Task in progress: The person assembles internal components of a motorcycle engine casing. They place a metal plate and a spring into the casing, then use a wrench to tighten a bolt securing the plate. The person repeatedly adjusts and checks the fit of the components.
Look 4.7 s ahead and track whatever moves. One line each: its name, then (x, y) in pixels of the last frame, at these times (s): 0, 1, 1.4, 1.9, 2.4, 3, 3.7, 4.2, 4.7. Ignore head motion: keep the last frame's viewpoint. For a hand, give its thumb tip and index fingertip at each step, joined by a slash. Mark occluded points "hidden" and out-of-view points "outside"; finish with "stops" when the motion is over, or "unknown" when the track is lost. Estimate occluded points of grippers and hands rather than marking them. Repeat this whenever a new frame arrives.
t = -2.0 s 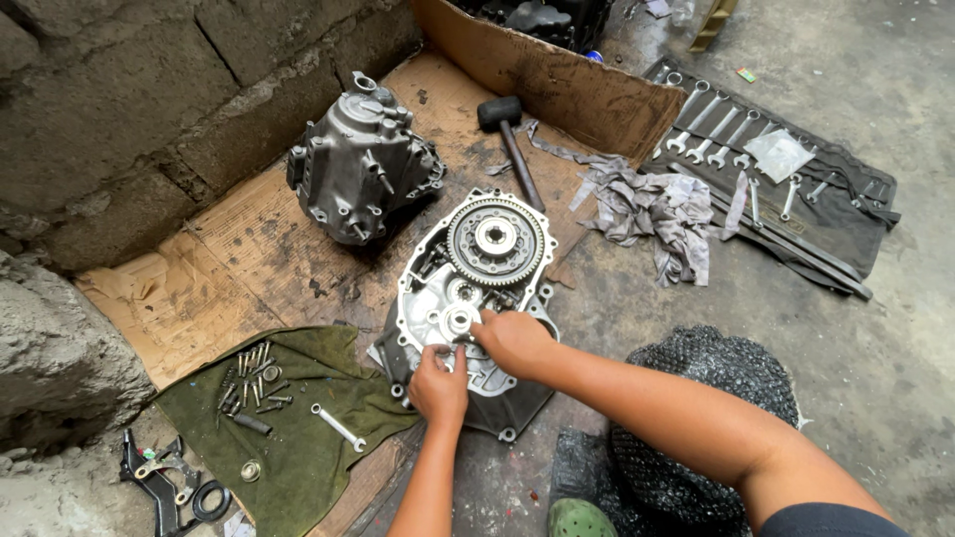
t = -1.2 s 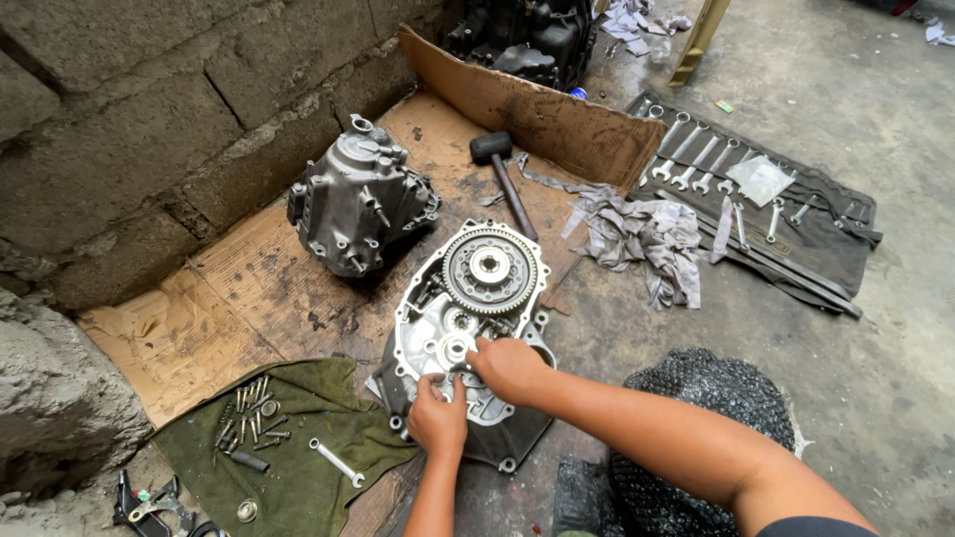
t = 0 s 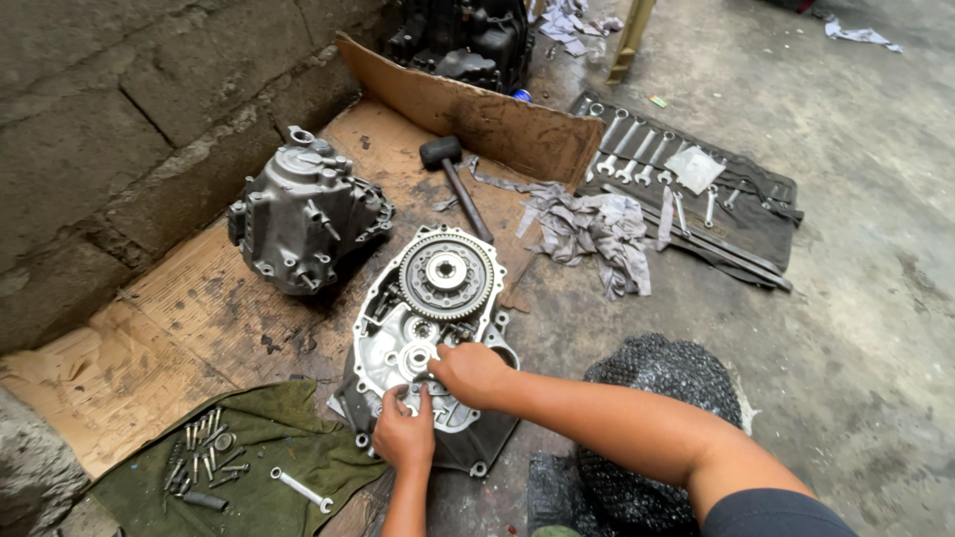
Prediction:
left hand: (423, 389)/(407, 392) (420, 384)/(406, 393) (422, 385)/(405, 393) (420, 386)/(406, 395) (415, 399)/(394, 387) (433, 401)/(420, 397) (440, 398)/(436, 390) stops

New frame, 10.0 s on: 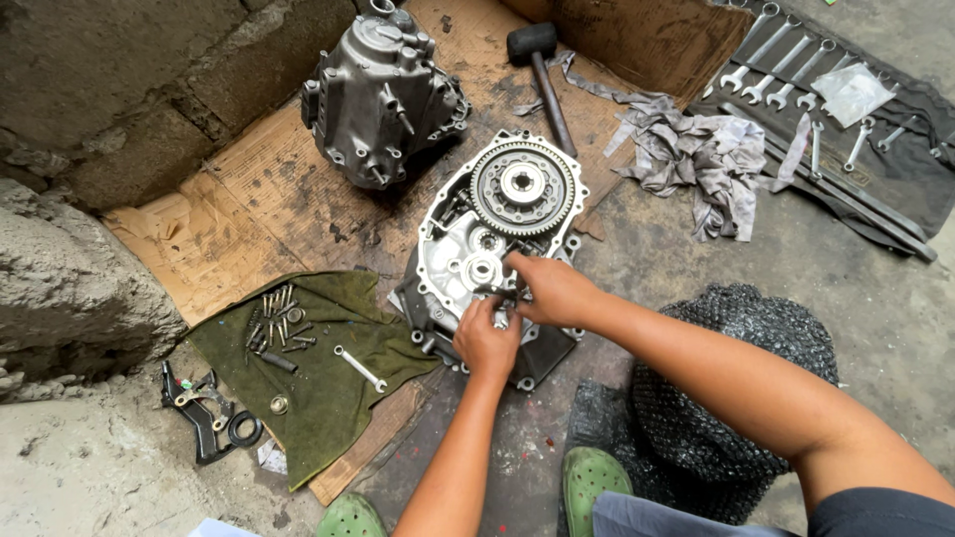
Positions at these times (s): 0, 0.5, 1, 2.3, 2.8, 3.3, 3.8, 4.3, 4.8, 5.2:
small silver combination wrench: (360, 368) (360, 368) (360, 368) (360, 368) (360, 368) (360, 368) (360, 368) (369, 376) (379, 358) (465, 347)
olive green cloth: (304, 364) (304, 364) (304, 364) (304, 364) (304, 364) (319, 366) (331, 344) (314, 330) stops
left hand: (511, 306)/(500, 300) (510, 304)/(499, 300) (509, 305)/(498, 302) (507, 309)/(494, 305) (477, 350)/(464, 339) (348, 281)/(348, 273) (333, 234)/(332, 225) (353, 377)/(363, 352) (368, 367)/(367, 356) (463, 358)/(462, 343)
right hand: (521, 308)/(510, 268) (541, 313)/(552, 292) (546, 322)/(556, 301) (532, 321)/(537, 274) (538, 315)/(547, 281) (588, 344)/(598, 305) (598, 358)/(613, 324) (531, 416)/(526, 390) (518, 454)/(516, 435) (464, 366)/(462, 347)

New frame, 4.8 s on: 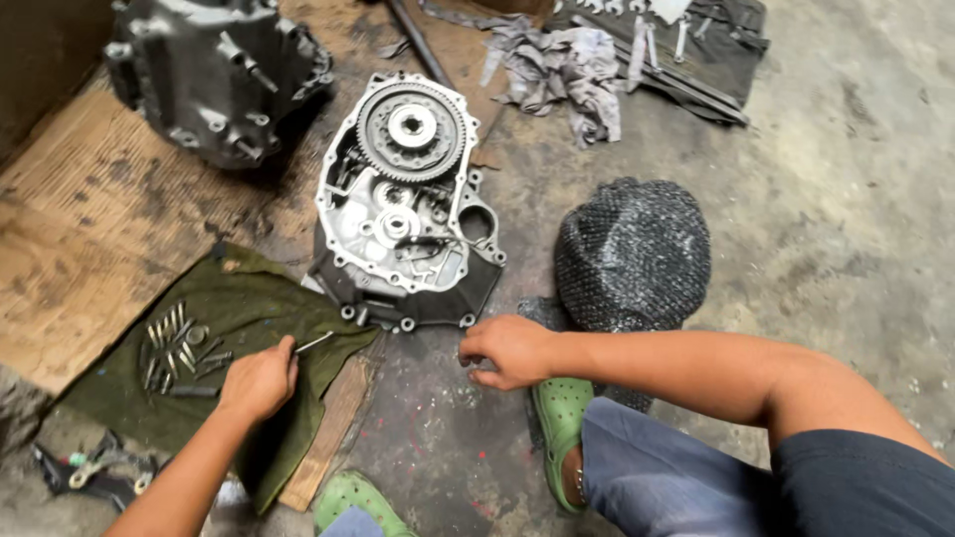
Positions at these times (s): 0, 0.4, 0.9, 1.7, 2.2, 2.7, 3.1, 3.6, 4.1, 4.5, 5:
small silver combination wrench: (306, 346) (395, 302) (463, 266) (457, 273) (451, 273) (420, 275) (463, 284) (456, 257) (411, 271) (452, 261) (458, 249)
left hand: (297, 358)/(292, 348) (397, 314)/(391, 301) (388, 245)/(390, 228) (407, 245)/(411, 234) (400, 246)/(401, 236) (392, 241)/(393, 233) (378, 203)/(370, 173) (392, 201)/(367, 157) (398, 198)/(370, 156) (391, 196)/(369, 156) (397, 201)/(369, 160)
right hand: (478, 380)/(470, 365) (403, 319)/(395, 301) (459, 268)/(462, 267) (465, 285)/(473, 291) (455, 273)/(457, 284) (420, 279)/(415, 281) (465, 282)/(468, 286) (458, 257)/(473, 262) (412, 258)/(396, 267) (449, 249)/(453, 261) (449, 236)/(476, 242)

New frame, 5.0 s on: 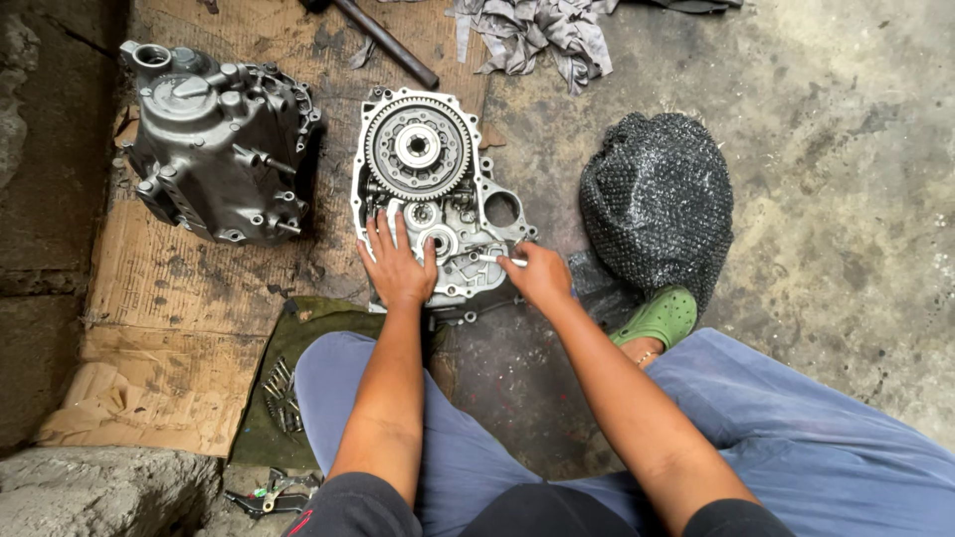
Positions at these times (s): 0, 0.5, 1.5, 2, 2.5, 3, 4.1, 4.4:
small silver combination wrench: (501, 260) (473, 292) (491, 261) (445, 289) (492, 259) (495, 292) (495, 262) (462, 293)
right hand: (490, 252)/(513, 244) (466, 266)/(462, 284) (485, 256)/(498, 261) (446, 256)/(437, 257) (489, 256)/(500, 256) (464, 257)/(462, 270) (487, 258)/(506, 261) (459, 261)/(436, 278)

